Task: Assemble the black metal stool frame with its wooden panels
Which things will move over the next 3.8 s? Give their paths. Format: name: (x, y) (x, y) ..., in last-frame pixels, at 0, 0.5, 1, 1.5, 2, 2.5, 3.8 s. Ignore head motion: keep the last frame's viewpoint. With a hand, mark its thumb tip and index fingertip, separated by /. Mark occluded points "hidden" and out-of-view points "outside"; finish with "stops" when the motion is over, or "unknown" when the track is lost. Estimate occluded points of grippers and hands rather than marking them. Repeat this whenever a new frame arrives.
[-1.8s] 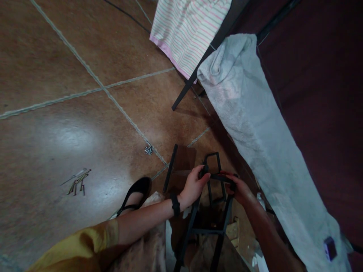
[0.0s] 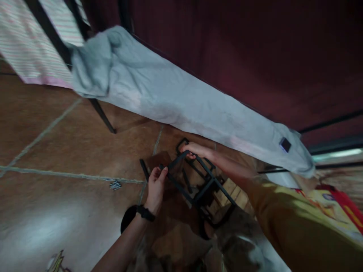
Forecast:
black metal stool frame: (201, 190) (225, 187) (229, 191) (228, 180) (219, 194) (222, 199) (225, 203)
brown wooden panel: (177, 164) (209, 171) (216, 177) (209, 180) (193, 184) (193, 183) (191, 180)
left hand: (168, 172)/(166, 174) (206, 179)/(200, 180) (216, 186)/(212, 184) (213, 188)/(210, 185) (208, 190)/(211, 185) (206, 190)/(209, 184) (209, 186)/(211, 180)
right hand: (182, 154)/(185, 156) (211, 158)/(207, 159) (218, 162)/(215, 157) (217, 187)/(212, 187) (213, 187)/(210, 187) (218, 187)/(214, 189) (218, 183)/(216, 187)

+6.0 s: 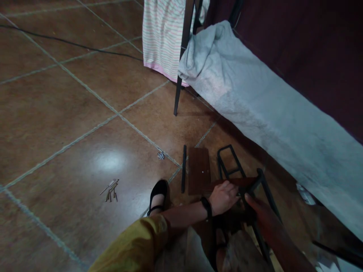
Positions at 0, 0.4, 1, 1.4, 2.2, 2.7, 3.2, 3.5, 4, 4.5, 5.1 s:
black metal stool frame: hidden (265, 220) (265, 224) (266, 215) (243, 207) stops
brown wooden panel: (230, 185) (234, 187) (241, 185) (211, 167) (207, 163) (205, 160) (214, 162) (221, 167) (218, 164) (217, 165) (221, 180)
left hand: (241, 200)/(239, 193) (247, 208)/(247, 197) (238, 198)/(241, 188) (210, 164)/(207, 164) unknown

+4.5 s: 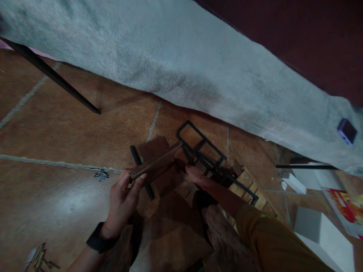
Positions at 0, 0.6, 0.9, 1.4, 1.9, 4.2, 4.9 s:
brown wooden panel: (157, 162) (161, 185) (128, 243) (60, 250) (37, 257) (129, 220) (152, 169)
left hand: (144, 177)/(143, 175) (140, 202)/(150, 189) (115, 258)/(136, 242) outside outside/(52, 269) (105, 237)/(121, 222) (137, 175)/(137, 171)
right hand: (188, 174)/(186, 171) (178, 158)/(179, 159) (156, 161)/(158, 160) (115, 175)/(111, 176) (103, 177)/(103, 179) (184, 162)/(184, 165) (198, 175)/(200, 175)

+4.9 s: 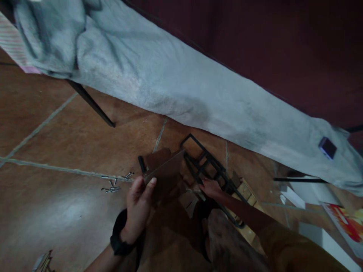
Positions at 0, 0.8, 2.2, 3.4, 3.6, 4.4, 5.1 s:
black metal stool frame: (218, 189) (243, 196) (246, 194) (226, 265) (220, 265) (215, 243) (215, 242)
brown wooden panel: (166, 176) (218, 176) (194, 188) hidden hidden (186, 169) (188, 173)
left hand: (155, 180)/(154, 178) (210, 193)/(213, 182) (190, 198)/(191, 189) unknown
right hand: (200, 185)/(202, 185) (225, 205)/(224, 203) (209, 208)/(210, 202) (159, 196)/(168, 190) (166, 224)/(172, 219) (168, 208)/(175, 209) (167, 206)/(174, 209)

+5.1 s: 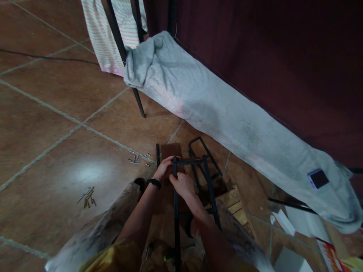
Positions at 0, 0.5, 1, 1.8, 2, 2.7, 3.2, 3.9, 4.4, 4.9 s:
black metal stool frame: (196, 210) (196, 209) (189, 203) (188, 199) (186, 200) (184, 201) (186, 199) (185, 197) (184, 197) (181, 190)
left hand: (175, 162)/(181, 158) (180, 166)/(181, 162) (178, 158)/(180, 159) (180, 158)/(180, 156) (179, 159)/(180, 156) (179, 158)/(180, 158) (180, 158)/(181, 157) stops
right hand: (172, 175)/(174, 180) (172, 175)/(175, 180) (173, 173)/(174, 180) (175, 171)/(176, 177) (174, 171)/(174, 177) (172, 171)/(173, 178) (173, 172)/(173, 178) (173, 170)/(172, 175) (174, 169)/(171, 171) unknown

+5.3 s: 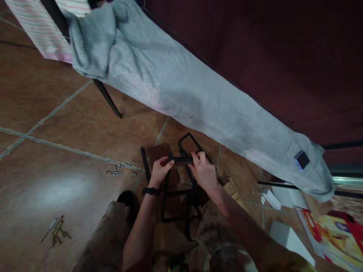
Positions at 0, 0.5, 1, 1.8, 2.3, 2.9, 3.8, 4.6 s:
black metal stool frame: (179, 192) (171, 189) (170, 202) (181, 194) (177, 192) (177, 191) (177, 188) (168, 190)
brown wooden panel: (182, 161) (179, 161) (185, 163) (198, 163) (197, 161) (198, 160) (204, 164) (203, 165)
silver screw: hidden hidden hidden hidden hidden hidden (214, 154) (201, 149)
left hand: (174, 161)/(173, 159) (173, 160)/(170, 154) (185, 158)/(181, 154) (200, 155)/(195, 151) (198, 153)/(192, 148) (198, 153)/(195, 152) stops
right hand: (191, 165)/(193, 155) (186, 165)/(188, 163) (192, 169)/(192, 168) (203, 168)/(201, 168) (201, 167)/(200, 169) (200, 167)/(200, 168) (216, 157)/(211, 153) (204, 148)/(203, 146)

